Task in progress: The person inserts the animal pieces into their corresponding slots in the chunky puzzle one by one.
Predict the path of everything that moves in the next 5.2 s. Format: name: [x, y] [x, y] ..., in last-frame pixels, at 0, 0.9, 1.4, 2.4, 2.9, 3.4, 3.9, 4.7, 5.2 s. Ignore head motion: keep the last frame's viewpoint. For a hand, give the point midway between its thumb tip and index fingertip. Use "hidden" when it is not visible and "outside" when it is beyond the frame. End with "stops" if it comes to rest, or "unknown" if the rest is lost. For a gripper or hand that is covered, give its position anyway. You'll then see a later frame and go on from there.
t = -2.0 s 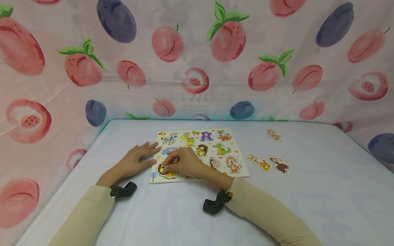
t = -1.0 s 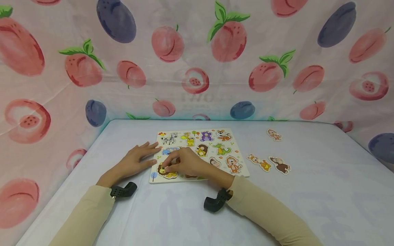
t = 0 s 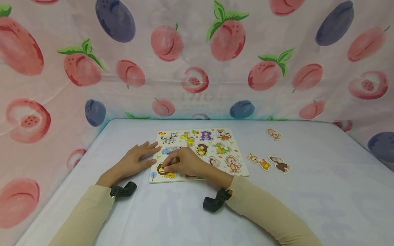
right hand: [165, 168] [165, 168] [166, 166] [204, 143] [230, 141] [252, 149] [258, 156] [258, 161] [258, 161]

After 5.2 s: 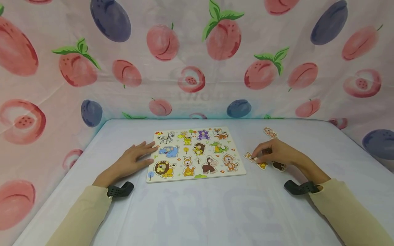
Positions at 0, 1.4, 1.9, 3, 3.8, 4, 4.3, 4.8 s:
orange kangaroo puzzle piece: [257, 161] [251, 153] [239, 151] [212, 153] [195, 158] [192, 160] [189, 162] [189, 166]
right hand: [255, 160] [249, 153] [237, 150] [210, 152] [193, 156] [190, 158] [187, 160] [187, 163]

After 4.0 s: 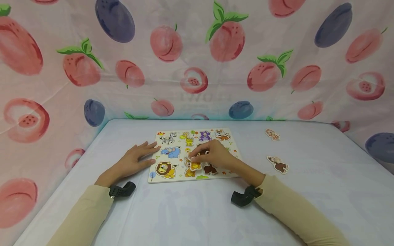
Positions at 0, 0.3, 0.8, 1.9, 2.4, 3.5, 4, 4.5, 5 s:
right hand: [192, 159] [189, 161] [189, 164] [188, 166] [195, 159] [241, 149] [263, 149] [274, 155] [277, 163]

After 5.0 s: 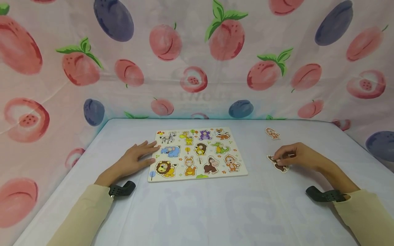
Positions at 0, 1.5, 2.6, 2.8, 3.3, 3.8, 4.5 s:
dark brown gorilla puzzle piece: [279, 163] [272, 156] [248, 152] [245, 152] [233, 155] [223, 159] [213, 163]
right hand: [277, 162] [271, 154] [247, 149] [244, 149] [232, 152] [223, 155] [213, 159]

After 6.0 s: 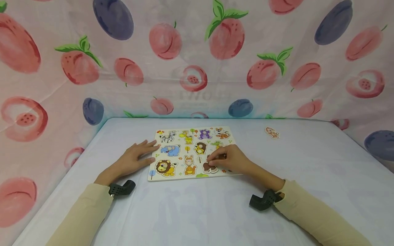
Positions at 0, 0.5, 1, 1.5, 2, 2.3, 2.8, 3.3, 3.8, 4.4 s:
right hand: [210, 162] [211, 163] [211, 163] [211, 163] [217, 153] [225, 142] [247, 128] [262, 123] [272, 127] [272, 130]

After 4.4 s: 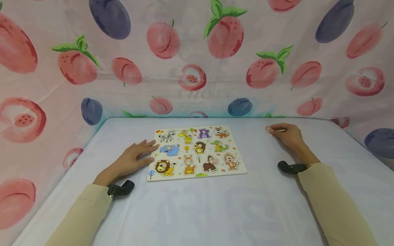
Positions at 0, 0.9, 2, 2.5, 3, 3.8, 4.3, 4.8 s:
light brown monkey puzzle piece: [271, 131] [270, 131] [260, 129] [249, 136] [240, 143] [232, 153] [231, 160] hidden
right hand: [271, 128] [270, 129] [258, 127] [248, 135] [239, 143] [232, 152] [230, 158] unknown

